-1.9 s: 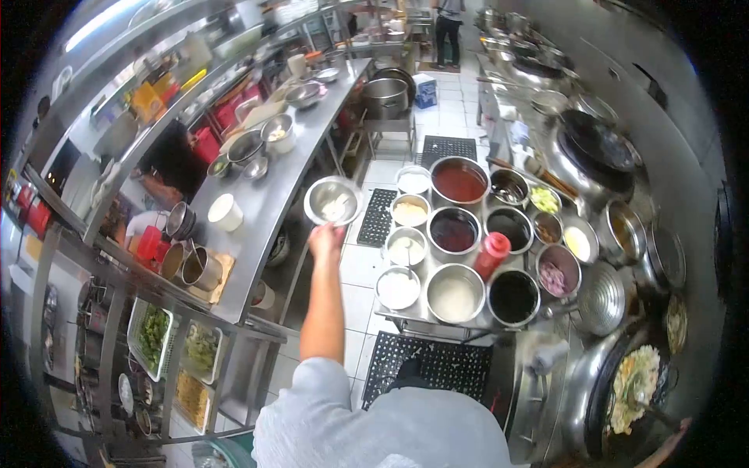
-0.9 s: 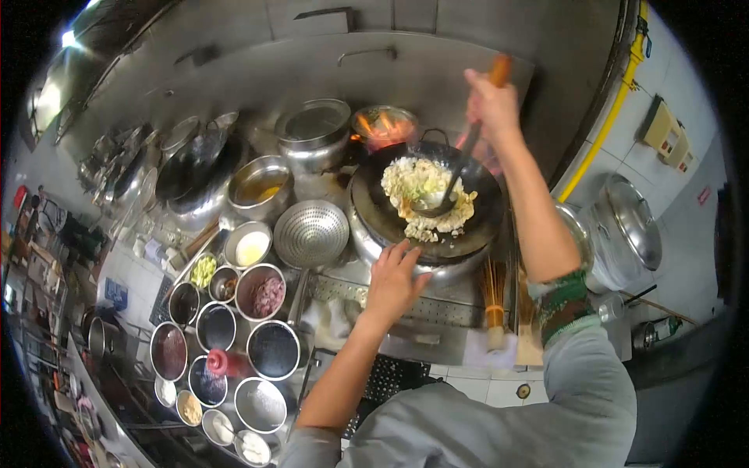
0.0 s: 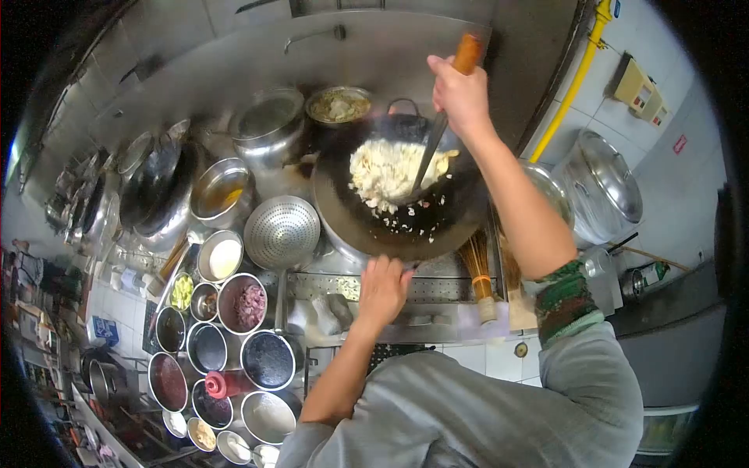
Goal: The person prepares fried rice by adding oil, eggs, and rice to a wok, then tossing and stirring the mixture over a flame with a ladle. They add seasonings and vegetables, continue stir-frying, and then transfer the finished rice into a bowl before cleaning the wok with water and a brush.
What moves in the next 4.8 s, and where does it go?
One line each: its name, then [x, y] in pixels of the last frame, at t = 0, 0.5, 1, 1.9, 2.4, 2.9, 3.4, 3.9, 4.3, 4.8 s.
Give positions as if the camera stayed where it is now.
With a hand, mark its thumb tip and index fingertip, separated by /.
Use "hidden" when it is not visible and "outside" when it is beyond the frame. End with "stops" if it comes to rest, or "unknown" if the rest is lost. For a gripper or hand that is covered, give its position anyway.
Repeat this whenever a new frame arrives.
black wok: [400, 191] [393, 177] [397, 201] [395, 183] stops
long metal ladle with wooden handle: [434, 138] [438, 138] [457, 137] [474, 127] [435, 127] [424, 92] [414, 116] [435, 114] [435, 114] [536, 188]
red squeeze bottle: [227, 383] [227, 383] [227, 383] [227, 383] [227, 383] [223, 383] [212, 385] [198, 370] [302, 258] [325, 197]
fried rice: [396, 172] [393, 178] [392, 199] [387, 183] [393, 178] [390, 178] [391, 179] [399, 179] [400, 178] [421, 176]
left hand: [409, 277]/[401, 274] [406, 245]/[397, 237] [420, 256]/[409, 254] [400, 250]/[389, 246] [250, 349]/[224, 339] [241, 373]/[213, 384] [222, 376]/[200, 384] [207, 374]/[163, 346] [327, 245]/[317, 202] [348, 191]/[332, 165]
right hand: [431, 60]/[446, 75] [451, 66]/[463, 86] [466, 41]/[456, 41] [498, 25]/[514, 52] [442, 60]/[453, 78] [414, 23]/[415, 29] [396, 51]/[413, 65] [429, 52]/[436, 70] [432, 57]/[440, 68] [570, 168]/[571, 191]

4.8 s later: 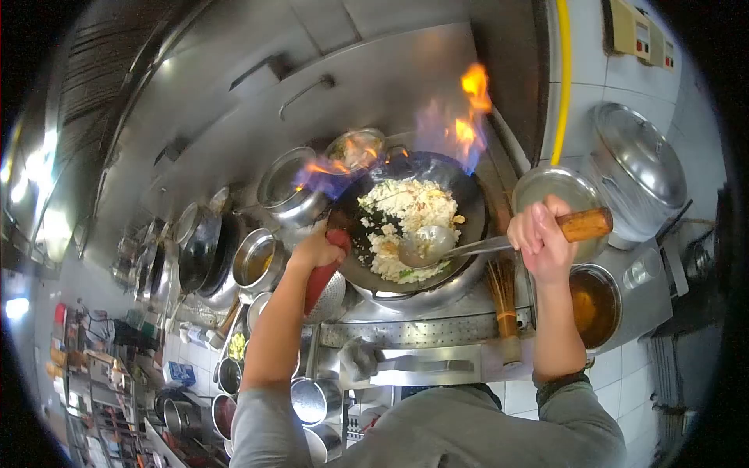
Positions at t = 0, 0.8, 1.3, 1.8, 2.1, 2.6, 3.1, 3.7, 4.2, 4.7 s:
black wok: [408, 222] [408, 222] [408, 222] [405, 228] [407, 232] [404, 242] [400, 228] [399, 245] [398, 238] [398, 231]
long metal ladle with wooden handle: [491, 245] [432, 170] [403, 202] [383, 185] [398, 190] [360, 206] [393, 193] [396, 192] [383, 206] [402, 200]
red squeeze bottle: [324, 267] [230, 385] [260, 417] [269, 420] stops
fried rice: [410, 228] [389, 243] [356, 253] [367, 247] [372, 266] [334, 243] [364, 246] [367, 271] [359, 249] [370, 245]
left hand: [341, 259]/[329, 233] [231, 375]/[211, 360] [263, 410]/[242, 419] [403, 316]/[390, 310] [403, 323]/[392, 323] [393, 349]/[384, 350] [389, 305]/[382, 298] [395, 316]/[386, 316] [400, 334]/[391, 335] [401, 302]/[392, 298]
right hand: [538, 204]/[549, 232] [431, 87]/[422, 79] [368, 114]/[377, 116] [349, 104]/[364, 111] [361, 106]/[371, 114] [320, 134]/[344, 143] [374, 129]/[401, 141] [360, 106]/[371, 120] [347, 134]/[363, 144] [386, 135]/[405, 142]

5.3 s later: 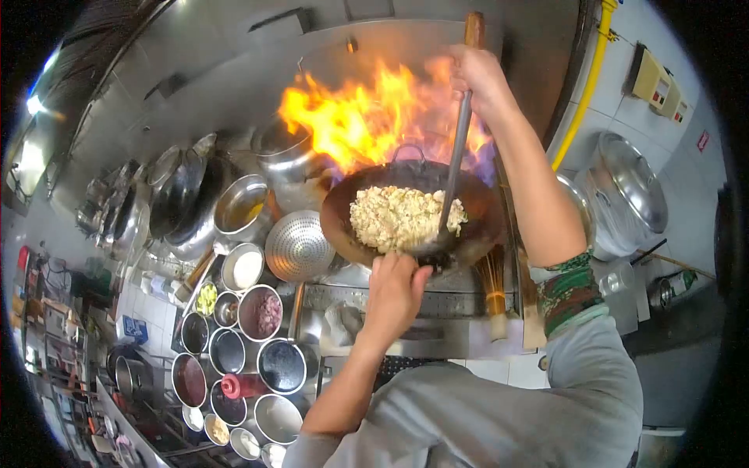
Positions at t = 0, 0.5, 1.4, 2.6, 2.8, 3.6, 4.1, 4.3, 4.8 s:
black wok: [411, 215] [394, 214] [408, 195] [397, 211] [403, 198] [414, 206] [405, 212] [395, 216] [413, 195]
long metal ladle with wooden handle: [459, 140] [441, 160] [434, 146] [456, 151] [456, 148] [442, 152] [416, 164] [432, 177] [441, 136]
fried rice: [404, 216] [385, 221] [406, 195] [381, 214] [391, 207] [409, 209] [385, 190] [382, 202] [409, 192]
left hand: [426, 270]/[415, 270] [407, 277]/[395, 274] [411, 266]/[403, 251] [410, 276]/[400, 275] [415, 263]/[407, 256] [421, 279]/[413, 278] [409, 299]/[400, 298] [403, 279]/[393, 277] [408, 258]/[400, 256]
right hand: [447, 49]/[451, 60] [430, 69]/[446, 85] [444, 78]/[456, 91] [453, 42]/[474, 59] [483, 67]/[498, 93] [433, 66]/[441, 78] [405, 91]/[419, 112] [432, 79]/[452, 90] [447, 63]/[458, 77]

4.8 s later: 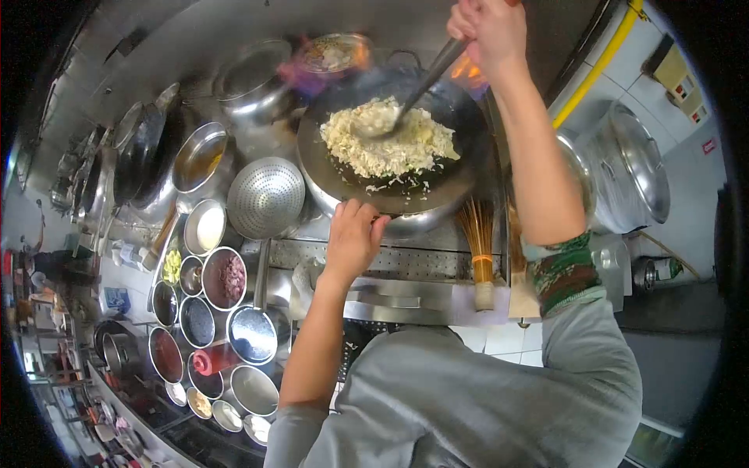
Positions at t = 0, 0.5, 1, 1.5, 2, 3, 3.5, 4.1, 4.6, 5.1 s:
black wok: [393, 142] [391, 159] [373, 156] [372, 144] [389, 139] [365, 165] [390, 132] [388, 152] [370, 156] [376, 144]
long metal ladle with wooden handle: [434, 71] [435, 104] [396, 106] [438, 91] [447, 65] [472, 122] [472, 66] [454, 85] [412, 113] [417, 106]
fried rice: [387, 140] [380, 171] [349, 147] [356, 149] [382, 131] [345, 149] [380, 132] [373, 156] [335, 122] [360, 146]
left hand: [385, 219]/[375, 216] [397, 242]/[389, 240] [378, 255]/[370, 252] [383, 225]/[373, 221] [389, 224]/[380, 223] [370, 263]/[360, 258] [388, 219]/[379, 217] [388, 249]/[380, 245] [371, 258]/[362, 255] [371, 221]/[360, 218]
right hand: outside/[464, 0] outside [381, 8]/[411, 28] [460, 11]/[479, 32] outside [523, 7]/[539, 33] outside outside/[468, 4] [423, 15]/[449, 43] [434, 29]/[457, 49]

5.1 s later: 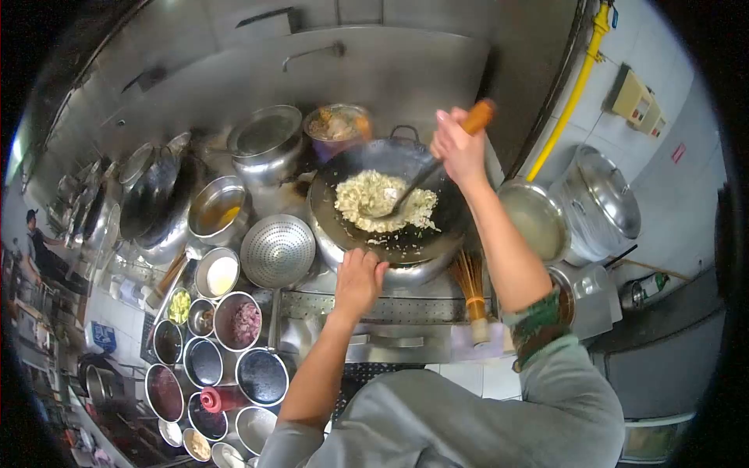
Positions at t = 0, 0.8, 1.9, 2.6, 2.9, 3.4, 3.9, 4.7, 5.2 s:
black wok: [389, 202] [396, 214] [401, 191] [380, 226] [385, 218] [392, 195] [404, 184] [399, 205] [375, 206]
long metal ladle with wooden handle: [426, 171] [432, 156] [413, 142] [450, 170] [431, 164] [438, 155] [429, 127] [438, 152] [405, 163]
fried rice: [384, 201] [392, 193] [403, 190] [374, 207] [371, 182] [387, 192] [409, 173] [389, 215] [364, 198]
left hand: [384, 266]/[375, 264] [391, 306]/[383, 303] [390, 264]/[383, 263] [393, 309]/[382, 305] [388, 309]/[379, 307] [392, 266]/[384, 263] [394, 263]/[387, 261] [403, 274]/[394, 274] [383, 285]/[373, 285]
right hand: [439, 114]/[453, 127] [427, 81]/[443, 96] [420, 79]/[433, 95] [475, 80]/[488, 94] [442, 93]/[462, 111] [451, 90]/[463, 103] [439, 67]/[449, 82] [431, 68]/[439, 79] [406, 87]/[424, 103]

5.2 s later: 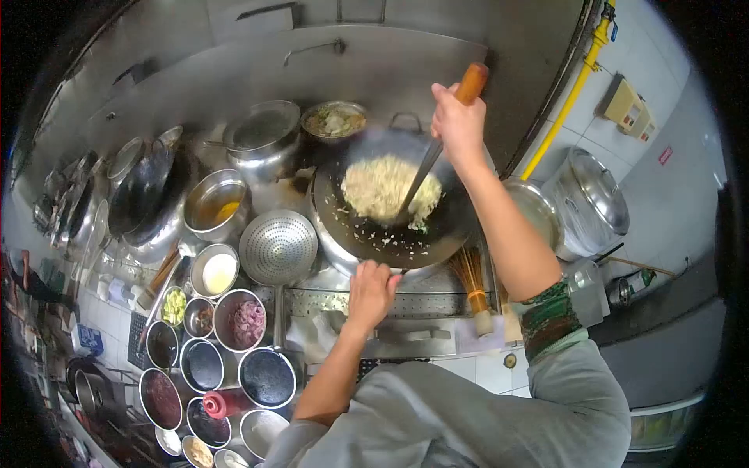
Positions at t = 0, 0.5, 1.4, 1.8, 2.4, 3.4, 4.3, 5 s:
black wok: [393, 199] [394, 191] [429, 198] [417, 218] [403, 200] [415, 189] [385, 206] [422, 224]
long metal ladle with wooden handle: [429, 157] [458, 144] [472, 145] [470, 153] [476, 144] [457, 203] [467, 218] [479, 227]
grey cloth: [324, 332] [324, 332] [324, 332] [324, 332] [324, 332] [328, 323] [376, 263] [399, 327]
fried rice: [389, 190] [390, 188] [406, 202] [404, 187] [404, 198] [409, 184] [380, 201] [399, 181]
left hand: [397, 278]/[387, 277] [402, 260]/[393, 257] [426, 269]/[419, 265] [416, 313]/[407, 309] [403, 264]/[393, 259] [341, 335]/[327, 329] [378, 243]/[384, 248] [401, 306]/[407, 299]
right hand: [434, 85]/[450, 101] [497, 86]/[504, 101] [482, 60]/[484, 67] [499, 75]/[510, 90] [503, 67]/[509, 81] [471, 206]/[473, 202] [517, 260]/[505, 230] [523, 262]/[515, 240]

